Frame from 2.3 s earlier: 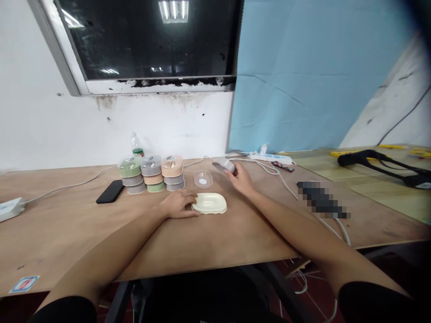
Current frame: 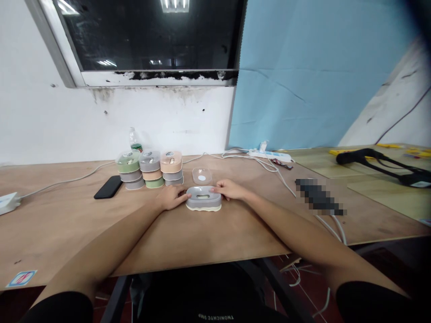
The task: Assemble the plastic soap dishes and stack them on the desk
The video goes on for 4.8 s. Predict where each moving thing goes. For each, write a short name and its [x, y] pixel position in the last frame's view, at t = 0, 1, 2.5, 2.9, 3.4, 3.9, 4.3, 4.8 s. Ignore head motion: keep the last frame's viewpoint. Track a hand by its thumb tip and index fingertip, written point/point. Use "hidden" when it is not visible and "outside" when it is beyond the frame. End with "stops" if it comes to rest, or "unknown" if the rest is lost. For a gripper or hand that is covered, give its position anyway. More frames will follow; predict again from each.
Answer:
grey soap dish tray: [203, 197] [200, 194] [202, 197] [202, 196] [203, 194] [201, 188] [212, 171] [202, 167]
clear soap dish lid: [202, 176] [213, 176] [201, 190] [202, 189] [202, 187] [201, 182] [211, 168] [202, 163]
left hand: [191, 195]/[190, 193] [193, 201]/[192, 187] [193, 208]/[191, 189] [192, 203]/[192, 187] [192, 198]/[193, 183] [189, 196]/[190, 179] [189, 197]/[191, 187] [189, 197]/[191, 191]
right hand: [209, 190]/[220, 193] [214, 181]/[221, 179] [210, 187]/[222, 195] [210, 187]/[224, 195] [210, 189]/[222, 190] [211, 191]/[206, 179] [213, 178]/[217, 167] [203, 172]/[207, 164]

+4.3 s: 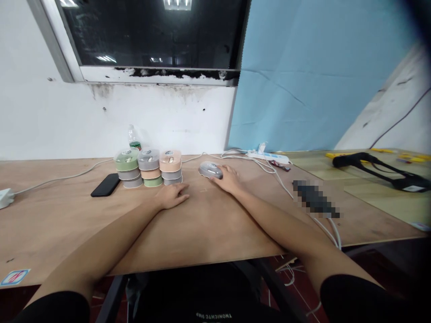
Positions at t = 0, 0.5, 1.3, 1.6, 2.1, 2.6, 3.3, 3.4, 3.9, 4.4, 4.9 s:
grey soap dish tray: [211, 171] [202, 167] [197, 164] [194, 169] [192, 175] [192, 177] [192, 177] [192, 177] [194, 177] [223, 164] [214, 165]
clear soap dish lid: [211, 168] [202, 163] [196, 161] [193, 165] [189, 171] [202, 165] [198, 166] stops
right hand: [212, 178]/[216, 167] [202, 172]/[206, 164] [198, 173]/[200, 161] [196, 171]/[196, 168] [190, 182]/[191, 170] [206, 161]/[207, 161] [202, 171]/[201, 165] [199, 171]/[197, 166] [200, 172]/[200, 176] [236, 159]/[231, 163] [219, 168]/[221, 169]

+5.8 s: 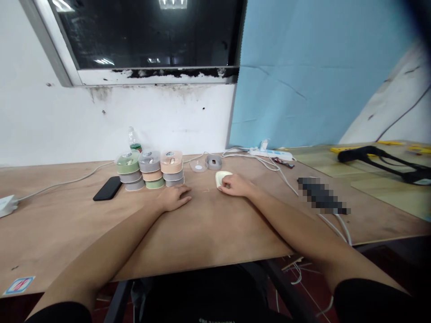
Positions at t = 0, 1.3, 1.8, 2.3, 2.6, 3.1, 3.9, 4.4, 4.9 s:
cream soap dish base: [224, 179] [231, 164] [228, 160] stops
peach soap dish tray: [171, 164] [171, 164] [171, 164] [171, 164] [171, 163] [194, 174] [198, 187] stops
clear soap dish lid: [170, 157] [170, 157] [170, 157] [170, 157] [171, 156] [194, 167] [201, 174] [214, 167] [227, 163]
right hand: [220, 187]/[225, 188] [202, 170]/[207, 167] [218, 163]/[224, 162] [194, 166]/[197, 153] [175, 173]/[179, 155] [200, 190]/[200, 171] [206, 179]/[204, 171] [222, 166]/[221, 163] [240, 160]/[238, 156]

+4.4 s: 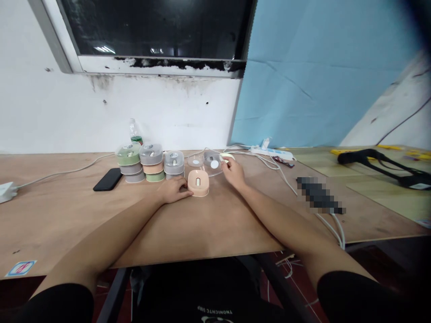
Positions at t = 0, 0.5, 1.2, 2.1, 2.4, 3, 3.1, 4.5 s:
peach soap dish tray: [198, 182] [198, 182] [199, 182] [199, 183] [199, 182] [199, 182] [198, 183] [208, 165]
clear soap dish lid: [214, 163] [227, 160] hidden [197, 160] stops
cream soap dish base: [199, 196] [199, 196] [199, 196] [200, 196] [199, 196] [200, 196] [200, 196] [199, 184]
right hand: [222, 162]/[221, 160] [240, 158]/[238, 153] unknown

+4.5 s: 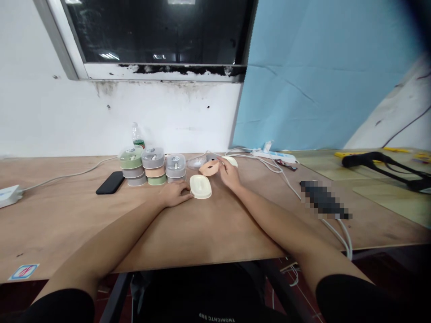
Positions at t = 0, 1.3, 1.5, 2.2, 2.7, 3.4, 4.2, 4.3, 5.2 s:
peach soap dish tray: [209, 168] [213, 157] [211, 156] [212, 157] stops
cream soap dish base: [201, 187] [201, 187] [201, 187] [201, 187] [201, 187] [200, 188] [238, 149] [235, 153] [228, 160]
left hand: [193, 195]/[190, 191] [192, 195]/[190, 191] [192, 194]/[190, 190] [192, 195]/[190, 190] [192, 195]/[190, 190] [192, 195]/[191, 190] [192, 195]/[190, 190] [192, 195]/[190, 190] [184, 179]/[181, 165]
right hand: [220, 163]/[216, 157] [218, 162]/[218, 157] [204, 165]/[203, 159] [216, 164]/[211, 158] [215, 163]/[210, 159] [205, 196]/[202, 183] [237, 159]/[237, 160] [235, 160]/[236, 161] [230, 161]/[228, 159]

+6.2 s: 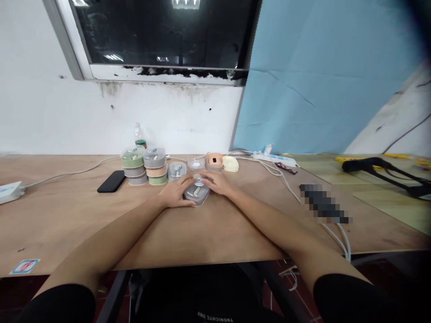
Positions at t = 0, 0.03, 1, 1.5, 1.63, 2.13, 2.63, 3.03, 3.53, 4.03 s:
grey soap dish tray: [197, 192] [195, 192] [196, 189] [197, 190] [197, 189] [197, 176] [224, 153] [219, 160] [215, 159] [215, 158]
clear soap dish lid: [198, 183] [197, 183] [195, 162] stops
cream soap dish base: [199, 205] [198, 205] [198, 204] [199, 203] [199, 202] [196, 193] stops
left hand: [195, 205]/[197, 180] [195, 205]/[197, 179] [196, 201]/[192, 196] [195, 205]/[194, 193] [195, 202]/[193, 192] [190, 187]/[191, 179] [192, 192]/[194, 185] [192, 193]/[192, 190] stops
right hand: [202, 180]/[199, 175] [201, 181]/[198, 174] [205, 163]/[202, 154] [202, 169]/[198, 160] [204, 168]/[200, 161] [210, 174]/[204, 165] [229, 162]/[228, 165] [231, 157]/[230, 162] [216, 164]/[219, 165] [211, 168]/[211, 162]

